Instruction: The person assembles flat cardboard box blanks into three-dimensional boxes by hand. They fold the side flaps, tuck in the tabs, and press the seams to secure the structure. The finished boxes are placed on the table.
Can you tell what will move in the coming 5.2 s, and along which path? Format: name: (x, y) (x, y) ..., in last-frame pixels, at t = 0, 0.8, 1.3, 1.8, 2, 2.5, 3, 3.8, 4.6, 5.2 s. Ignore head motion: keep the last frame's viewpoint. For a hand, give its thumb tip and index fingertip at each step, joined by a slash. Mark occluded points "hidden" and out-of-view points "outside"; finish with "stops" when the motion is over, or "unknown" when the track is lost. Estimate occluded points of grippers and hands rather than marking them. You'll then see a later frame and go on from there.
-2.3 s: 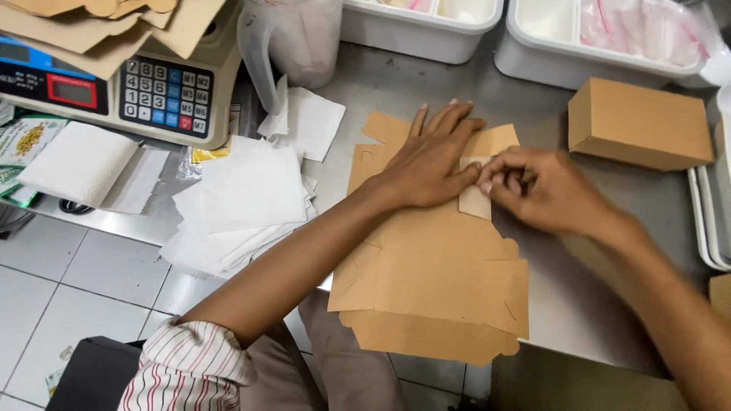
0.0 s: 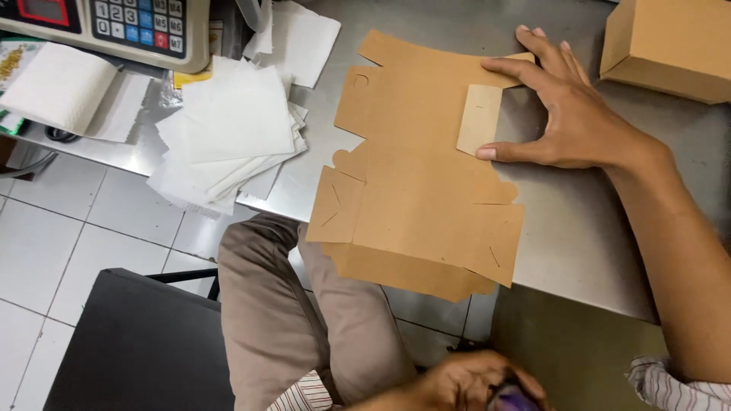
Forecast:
flat brown cardboard box blank: (420, 167) (419, 161) (417, 164) (416, 167) (418, 171) (415, 174) (414, 174) (416, 178) (469, 179) (471, 182)
left hand: outside/(528, 392) (492, 347)/(490, 324) unknown
right hand: (488, 160)/(484, 66) (480, 152)/(480, 60) (477, 153)/(479, 61) (479, 157)/(480, 63) (481, 157)/(483, 64) (495, 104)/(487, 59) (480, 163)/(487, 64) (499, 107)/(465, 80) (534, 99)/(488, 83) (466, 127)/(438, 109)

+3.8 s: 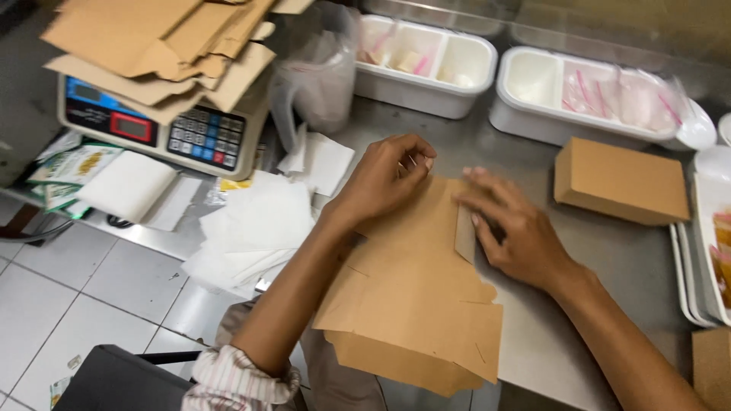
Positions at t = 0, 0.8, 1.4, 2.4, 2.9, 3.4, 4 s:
flat brown cardboard box blank: (413, 274) (458, 277) stops
left hand: (425, 168)/(432, 159) (407, 156)/(408, 168) (417, 186)/(426, 173) (417, 218)/(426, 185) (420, 212)/(429, 185) (415, 243)/(430, 193) (418, 199)/(430, 180)
right hand: (479, 221)/(452, 200) (505, 217)/(470, 203) (453, 236)/(431, 220) (450, 242)/(433, 222) stops

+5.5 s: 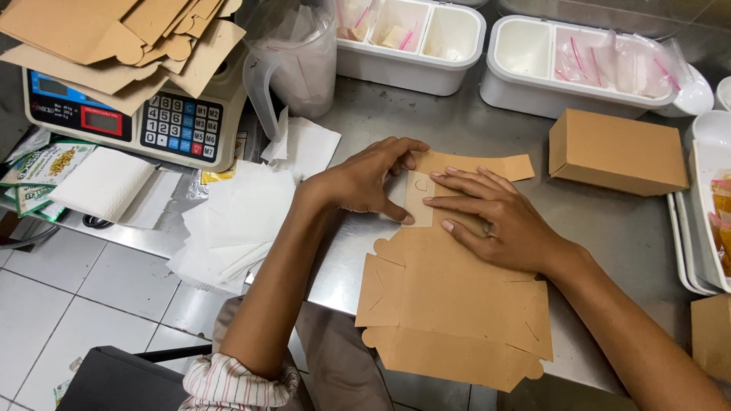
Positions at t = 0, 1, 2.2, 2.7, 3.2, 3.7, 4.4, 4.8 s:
flat brown cardboard box blank: (457, 260) (457, 262) (481, 146) (448, 201) (436, 192) (429, 192) stops
left hand: (405, 224)/(425, 150) (415, 213)/(424, 163) (361, 129)/(353, 128) (387, 179)/(397, 199) (440, 227)/(471, 211) (452, 233)/(452, 224) (446, 230)/(450, 223) (445, 235)/(453, 223)
right hand: (448, 222)/(427, 204) (449, 220)/(430, 201) (582, 187)/(596, 145) (525, 198)/(496, 215) (474, 224)/(473, 213) (484, 213)/(487, 209) (471, 264)/(487, 251) (480, 223)/(496, 229)

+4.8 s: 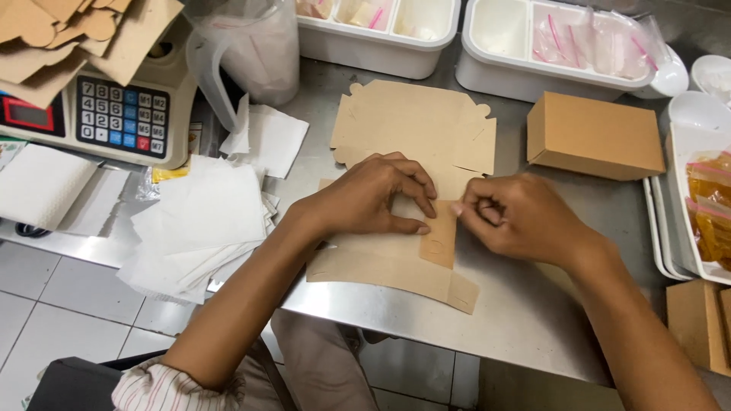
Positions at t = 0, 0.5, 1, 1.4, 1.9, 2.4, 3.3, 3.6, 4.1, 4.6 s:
flat brown cardboard box blank: (407, 188) (404, 189) (401, 193) (418, 200) (425, 197) (432, 202) stops
left hand: (424, 232)/(432, 218) (421, 230)/(428, 221) (356, 130)/(328, 145) (367, 139)/(343, 146) (377, 196)/(389, 157) (372, 204)/(380, 167) (374, 240)/(390, 167) (373, 196)/(382, 163) (373, 231)/(384, 170) (373, 265)/(392, 167)
right hand: (461, 217)/(478, 223) (450, 253)/(484, 238) (415, 236)/(421, 231) (437, 208)/(467, 231) (420, 224)/(411, 209) (416, 234)/(400, 224) stops

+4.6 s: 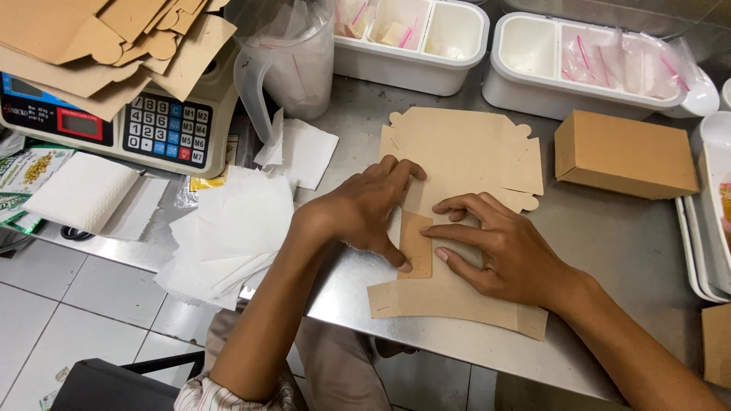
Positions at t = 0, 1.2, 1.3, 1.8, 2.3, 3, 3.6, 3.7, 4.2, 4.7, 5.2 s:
flat brown cardboard box blank: (459, 213) (453, 222) (447, 225) (443, 228) (437, 224) (426, 224) (427, 222) (430, 219) stops
left hand: (399, 278)/(419, 181) (442, 253)/(431, 218) (447, 251)/(429, 218) (462, 214)/(463, 169) (470, 218)/(478, 166) (455, 233)/(478, 174) (455, 221)/(480, 170) (459, 216)/(479, 169) (465, 215)/(478, 171) stops
right hand: (441, 250)/(427, 235) (515, 205)/(528, 172) (523, 200)/(527, 164) (527, 197)/(532, 153) (537, 215)/(528, 168) (504, 217)/(484, 177) (482, 215)/(476, 164) (479, 220)/(475, 162) (482, 220)/(475, 160) (476, 234)/(474, 159) (478, 233)/(476, 160)

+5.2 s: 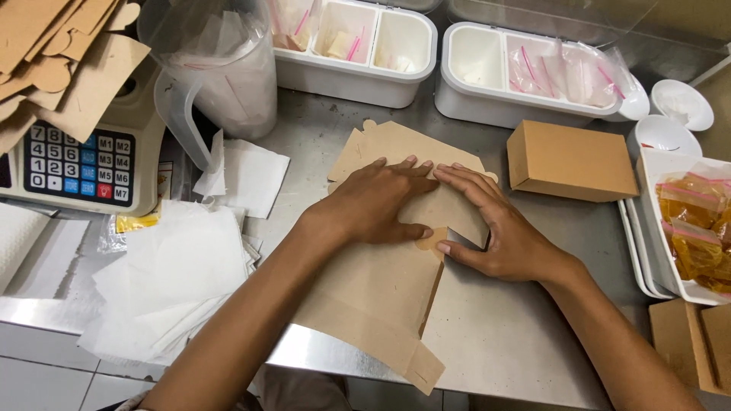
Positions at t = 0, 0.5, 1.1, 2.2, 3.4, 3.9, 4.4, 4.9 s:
flat brown cardboard box blank: (394, 244) (393, 244) (393, 242) (392, 243) (445, 284) stops
left hand: (428, 234)/(435, 186) (429, 233)/(437, 185) (428, 235)/(435, 186) (355, 190)/(322, 174) (396, 267)/(386, 256) (394, 282)/(389, 243) (399, 256)/(392, 235) (397, 284)/(394, 240)
right hand: (440, 251)/(433, 176) (445, 229)/(436, 177) (439, 249)/(430, 177) (438, 247)/(414, 200) (419, 260)/(421, 224) stops

